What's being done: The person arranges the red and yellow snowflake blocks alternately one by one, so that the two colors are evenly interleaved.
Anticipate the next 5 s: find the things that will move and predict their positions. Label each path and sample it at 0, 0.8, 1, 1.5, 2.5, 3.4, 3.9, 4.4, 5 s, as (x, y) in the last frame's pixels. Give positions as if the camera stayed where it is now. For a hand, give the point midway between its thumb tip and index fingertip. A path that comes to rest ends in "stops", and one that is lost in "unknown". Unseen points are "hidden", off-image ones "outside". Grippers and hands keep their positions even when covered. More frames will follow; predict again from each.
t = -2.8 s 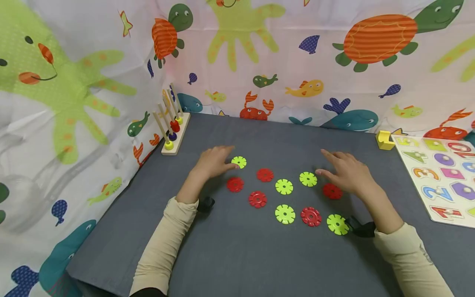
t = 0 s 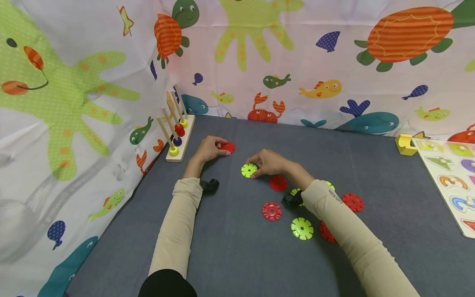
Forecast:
yellow snowflake block: (249, 170) (245, 149) (245, 149) (243, 149) (247, 148) stops
red snowflake block: (278, 184) (278, 184) (278, 184) (278, 184) (278, 184) (277, 183) (276, 182) (263, 151) (258, 152)
left hand: (231, 148) (231, 148) (231, 148) (231, 147) (247, 150) stops
right hand: (249, 171) (246, 148) (246, 149) (245, 148) (282, 176) (278, 184) (277, 180) (263, 152) (263, 148)

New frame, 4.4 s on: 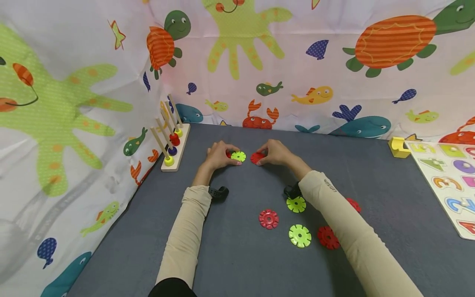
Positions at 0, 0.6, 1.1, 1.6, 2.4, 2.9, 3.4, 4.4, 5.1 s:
yellow snowflake block: (296, 203) (296, 203) (296, 203) (297, 203) (293, 188) (274, 159) stops
left hand: (242, 157) (243, 156) (257, 158) (257, 158) (256, 158) (257, 158) (256, 158) (272, 159) (272, 159)
right hand: (258, 158) (258, 154) (288, 173) (296, 202) (292, 189) (274, 159) (269, 158) (271, 218) (270, 221)

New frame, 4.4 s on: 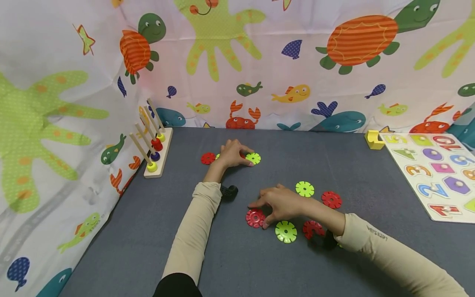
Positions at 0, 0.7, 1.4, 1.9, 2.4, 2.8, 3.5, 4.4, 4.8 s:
red snowflake block: (255, 218) (255, 219) (274, 164) (270, 159) stops
yellow snowflake block: (286, 231) (286, 231) (286, 231) (286, 231) (286, 231) (286, 231) (286, 231) (290, 161) (284, 160)
left hand: (256, 159) (255, 158) (256, 158) (255, 158) (258, 157) (270, 158) stops
right hand: (256, 216) (255, 219) (273, 166) (270, 159) (274, 160) (289, 208) (285, 234) (289, 161) (284, 159)

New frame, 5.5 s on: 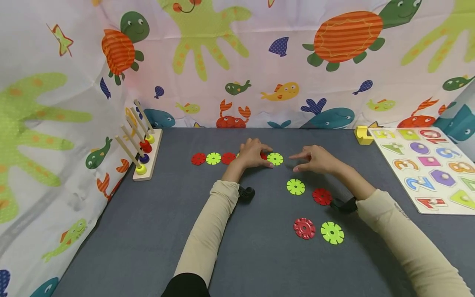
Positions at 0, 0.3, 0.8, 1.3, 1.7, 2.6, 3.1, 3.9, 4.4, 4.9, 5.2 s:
red snowflake block: (304, 228) (304, 228) (304, 228) (304, 228) (306, 190) (291, 159) (295, 157) stops
yellow snowflake block: (295, 186) (295, 186) (295, 186) (295, 186) (295, 186) (295, 186) (295, 186) (299, 182) (310, 160) (315, 159) (315, 159)
left hand: (275, 158) (278, 159) (278, 159) (278, 159) (278, 159) (278, 159) (293, 159) (295, 160) (295, 160) (302, 159) (311, 160)
right hand: (292, 165) (303, 202) (304, 228) (303, 228) (305, 190) (292, 159) (299, 183) (298, 183) (309, 161) (317, 163) (325, 189)

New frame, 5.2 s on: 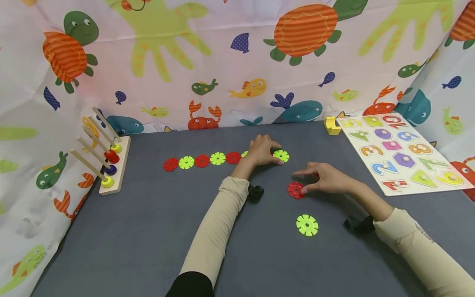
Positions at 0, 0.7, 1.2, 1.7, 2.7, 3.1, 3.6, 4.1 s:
red snowflake block: (296, 190) (297, 188) (298, 155) stops
yellow snowflake block: (307, 225) (307, 225) (307, 225) (307, 225) (306, 225) (306, 225) (311, 201) (314, 156)
right hand: (297, 183) (296, 186) (298, 155) (296, 154) (306, 223) (305, 224) (311, 200) (314, 156)

